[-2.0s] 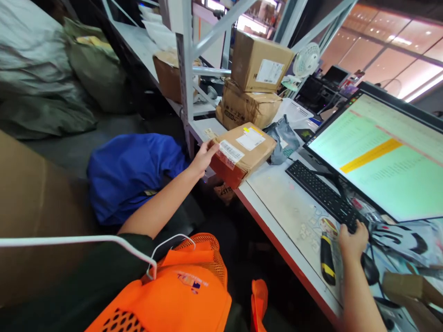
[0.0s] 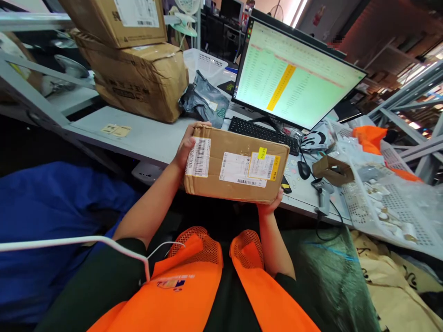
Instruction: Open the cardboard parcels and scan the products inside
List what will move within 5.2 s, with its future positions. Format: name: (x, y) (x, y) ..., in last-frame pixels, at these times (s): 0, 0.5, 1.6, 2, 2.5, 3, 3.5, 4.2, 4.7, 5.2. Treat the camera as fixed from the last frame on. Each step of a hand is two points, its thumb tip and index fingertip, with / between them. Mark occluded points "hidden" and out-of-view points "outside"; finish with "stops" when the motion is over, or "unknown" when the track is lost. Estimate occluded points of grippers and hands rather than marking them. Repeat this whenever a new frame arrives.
flat taped cardboard parcel with white and yellow labels: (235, 165) (227, 161) (219, 168) (225, 169) (227, 169) (222, 168) (210, 165) (223, 145) (225, 144) (220, 145)
grey handheld barcode scanner: (323, 195) (323, 195) (331, 188) (278, 132) (270, 126) (323, 187) (324, 191) stops
black and yellow utility knife: (285, 185) (285, 185) (285, 185) (285, 185) (285, 185) (285, 185) (285, 185) (285, 185) (280, 175) (288, 174)
left hand: (193, 139)/(206, 127) (188, 146)/(188, 141) (187, 170)/(198, 168) (191, 173)/(192, 164) (199, 195)/(186, 162) (198, 190)/(194, 176) (186, 180)/(171, 156) (191, 124)/(208, 130) (196, 128)/(196, 119) (207, 121)/(204, 115)
right hand: (284, 188)/(269, 170) (276, 160)/(263, 156) (325, 186)/(331, 186) (279, 153)/(283, 153) (270, 146)/(274, 144) (320, 185)/(322, 188) (250, 155)/(247, 149) (268, 143)/(262, 134) (277, 178)/(282, 175) (282, 180)/(287, 177)

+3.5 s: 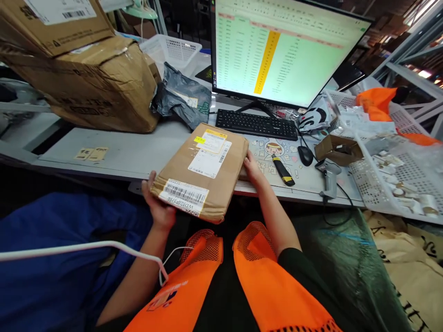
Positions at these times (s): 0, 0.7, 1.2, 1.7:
flat taped cardboard parcel with white and yellow labels: (201, 172) (211, 147) (215, 144) (211, 148)
left hand: (171, 203)/(151, 176) (167, 133)/(189, 136) (172, 138)/(170, 125) (179, 130)/(177, 120)
right hand: (242, 157)/(238, 147) (259, 142)/(251, 129) (277, 171)/(282, 166) (283, 174)/(287, 168)

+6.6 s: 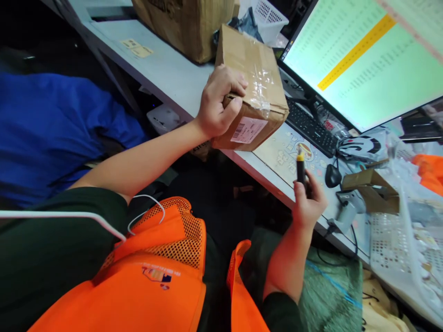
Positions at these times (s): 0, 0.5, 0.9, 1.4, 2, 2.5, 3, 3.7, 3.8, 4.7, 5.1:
flat taped cardboard parcel with white and yellow labels: (251, 88) (246, 83) (243, 83) (243, 78) (243, 81) (245, 78) (249, 79) (246, 73) (246, 73) (249, 85) (249, 81)
grey handheld barcode scanner: (348, 210) (348, 210) (348, 210) (348, 210) (348, 210) (348, 210) (348, 210) (348, 210) (348, 210) (290, 191) (254, 188)
black and yellow utility knife: (301, 171) (283, 148) (266, 146) (261, 138) (305, 173) (305, 177) stops
left hand: (243, 99)/(241, 99) (243, 94)/(240, 97) (240, 97)/(240, 99) (238, 99)/(240, 99) (241, 103)/(240, 98) (247, 106)/(238, 97) (249, 108)/(238, 101) (244, 106)/(236, 101) (243, 105)/(236, 100) (236, 112)/(235, 102) (236, 111)/(234, 101)
right hand: (290, 181)/(298, 168) (279, 162)/(288, 146) (263, 158)/(272, 143) (259, 151)/(268, 136) (298, 177)/(306, 173) (315, 185)/(322, 182) (320, 172)/(330, 168) (314, 136)/(315, 137) (318, 143)/(322, 140) (273, 198)/(278, 192) (247, 198)/(254, 185)

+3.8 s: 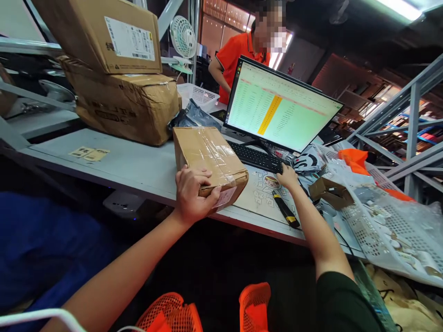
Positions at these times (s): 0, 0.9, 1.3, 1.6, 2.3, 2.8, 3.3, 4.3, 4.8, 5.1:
flat taped cardboard parcel with white and yellow labels: (210, 164) (214, 167) (213, 166) (214, 165) (213, 166) (214, 164) (212, 160) (211, 154) (216, 153) (214, 156)
grey handheld barcode scanner: (327, 218) (280, 232) (249, 246) (257, 258) (291, 227) (319, 210) (322, 219) stops
black and yellow utility knife: (285, 208) (285, 208) (285, 208) (285, 208) (285, 208) (285, 208) (285, 208) (285, 208) (283, 199) (249, 201)
left hand: (215, 186)/(209, 186) (211, 189)/(207, 184) (211, 190)/(206, 184) (212, 190)/(207, 184) (211, 191)/(208, 185) (211, 189)/(207, 185) (207, 188)/(206, 186) (210, 180)/(209, 184) (220, 181)/(222, 177) (219, 180)/(221, 179)
right hand: (280, 173)/(281, 169) (270, 247)/(271, 239) (249, 263)/(250, 244) (259, 276)/(260, 255) (287, 243)/(286, 227) (317, 202)/(320, 203) (270, 164)/(273, 165) (268, 177)/(269, 175) (283, 207)/(284, 200) (257, 217)/(252, 197)

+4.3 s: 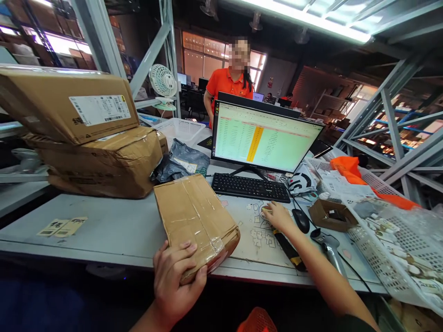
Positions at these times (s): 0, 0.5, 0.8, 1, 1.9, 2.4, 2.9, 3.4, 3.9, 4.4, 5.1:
flat taped cardboard parcel with white and yellow labels: (196, 221) (200, 224) (198, 228) (196, 230) (163, 238) (153, 233) (149, 219) (139, 218) (145, 214) (157, 217) (167, 225)
black and yellow utility knife: (289, 250) (286, 239) (245, 279) (242, 278) (299, 273) (272, 277) (227, 255) (204, 230) (232, 189) (255, 189) (265, 198)
left hand: (197, 258)/(195, 269) (208, 259)/(210, 254) (207, 259)/(210, 253) (206, 260)/(208, 256) (98, 252)/(105, 243) (117, 254)/(110, 240) (132, 206)/(124, 197) (163, 229)/(169, 226) (161, 232)/(167, 230) (147, 230)/(153, 227) (111, 210)/(102, 201)
right hand: (265, 212)/(266, 207) (287, 249)/(286, 238) (257, 295)/(248, 267) (251, 288)/(242, 261) (300, 283)/(296, 264) (274, 286)/(269, 269) (231, 261)/(226, 241) (211, 236)/(205, 220) (236, 197)/(233, 187) (259, 195)/(251, 186) (268, 201)/(257, 191)

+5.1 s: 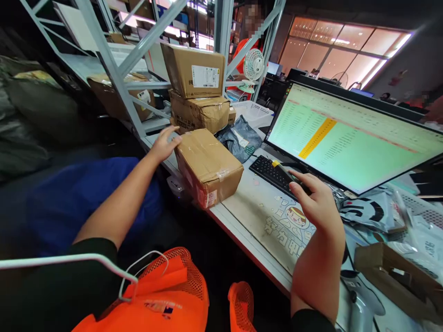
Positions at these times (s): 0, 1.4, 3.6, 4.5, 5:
flat taped cardboard parcel with white and yellow labels: (208, 166) (235, 181) (235, 178) (225, 173) (233, 182)
black and yellow utility knife: (287, 174) (208, 168) hidden (256, 205) (256, 205)
left hand: (184, 135)/(183, 132) (205, 195)/(212, 177) (243, 148)/(237, 149) unknown
right hand: (290, 181)/(286, 171) (222, 179)/(223, 175) (260, 203)/(259, 189) (264, 185)/(259, 183) (276, 185)/(274, 178)

